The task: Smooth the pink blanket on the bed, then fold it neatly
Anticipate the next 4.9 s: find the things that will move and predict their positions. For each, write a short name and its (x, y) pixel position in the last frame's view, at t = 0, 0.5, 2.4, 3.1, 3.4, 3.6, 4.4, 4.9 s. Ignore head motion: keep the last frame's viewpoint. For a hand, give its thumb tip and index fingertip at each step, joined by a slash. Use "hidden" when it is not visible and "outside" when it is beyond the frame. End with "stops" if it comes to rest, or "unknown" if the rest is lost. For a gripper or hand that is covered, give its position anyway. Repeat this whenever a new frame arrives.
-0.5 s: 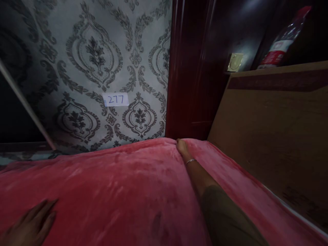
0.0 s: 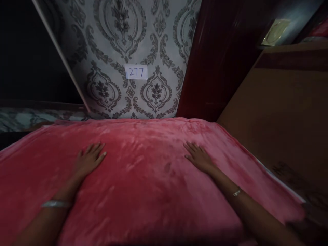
pink fleece blanket: (143, 174) (143, 174) (135, 186) (135, 177) (136, 178) (136, 179) (136, 180) (137, 181)
left hand: (104, 151)/(102, 143) (84, 169)/(86, 159) (30, 190)/(36, 186) (67, 174)/(74, 170) (63, 174)/(70, 172) (58, 172)/(66, 167) (61, 174)/(65, 174) (63, 176)/(66, 176)
right hand: (186, 154)/(184, 144) (218, 183)/(215, 171) (201, 207)/(198, 191) (195, 169)/(191, 164) (195, 166)/(192, 167) (197, 165)/(194, 164) (197, 167)/(195, 167) (197, 171)/(192, 167)

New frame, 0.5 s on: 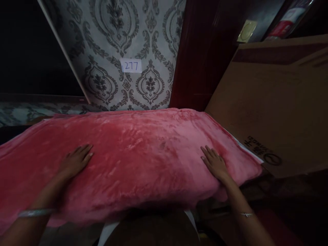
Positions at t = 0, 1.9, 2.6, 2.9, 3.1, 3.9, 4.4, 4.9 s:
pink fleece blanket: (136, 157) (135, 164) (134, 159) (136, 159) (135, 160) (135, 161) stops
left hand: (90, 152)/(90, 145) (45, 170)/(48, 168) (76, 156)/(80, 154) (73, 156)/(77, 155) (69, 153)/(74, 151) (71, 156)/(73, 157) (72, 158)/(74, 159) (73, 160)/(76, 161)
right hand: (202, 157)/(200, 148) (189, 173)/(187, 164) (184, 147)/(181, 144) (184, 144)/(182, 146) (185, 143)/(183, 144) (185, 145)/(184, 145) (186, 148)/(182, 147) (188, 148)/(186, 148)

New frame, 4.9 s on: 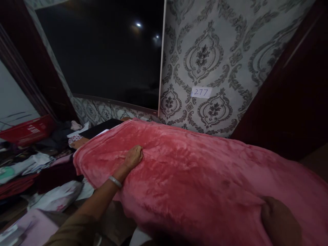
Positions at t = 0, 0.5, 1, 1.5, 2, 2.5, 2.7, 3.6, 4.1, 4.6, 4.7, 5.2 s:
pink fleece blanket: (180, 179) (183, 180) (183, 179) (182, 176) (184, 177) (187, 181) (188, 182) (187, 181) (186, 184) (187, 188) stops
left hand: (141, 151)/(142, 152) (142, 148)/(142, 150) (143, 149)/(145, 148) (148, 150)/(148, 150) (149, 152)/(150, 153) (162, 160)/(165, 153) (164, 162)/(167, 156) (158, 148)/(156, 148) (156, 159)/(152, 160) (145, 157)/(146, 157) (144, 154)/(144, 156) (151, 161)/(149, 166)
right hand: (263, 203)/(258, 200) (262, 201)/(254, 192) (252, 197)/(251, 195) (250, 194)/(245, 191) (268, 189)/(262, 192) (284, 189)/(279, 191) (292, 194)/(286, 196) (286, 213)/(278, 212) (275, 217)/(264, 213) (286, 221)/(279, 221) (283, 220)/(277, 221) (327, 232)/(318, 232)

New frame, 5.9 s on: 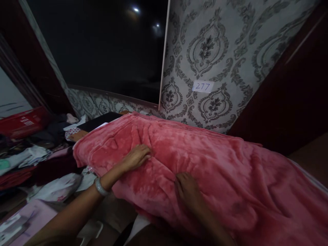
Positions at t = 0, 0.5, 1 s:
left hand: (149, 153)/(149, 155) (116, 137)/(115, 133) (107, 120)/(107, 120)
right hand: (177, 181)/(173, 182) (181, 182)/(178, 184) (203, 160)/(202, 165)

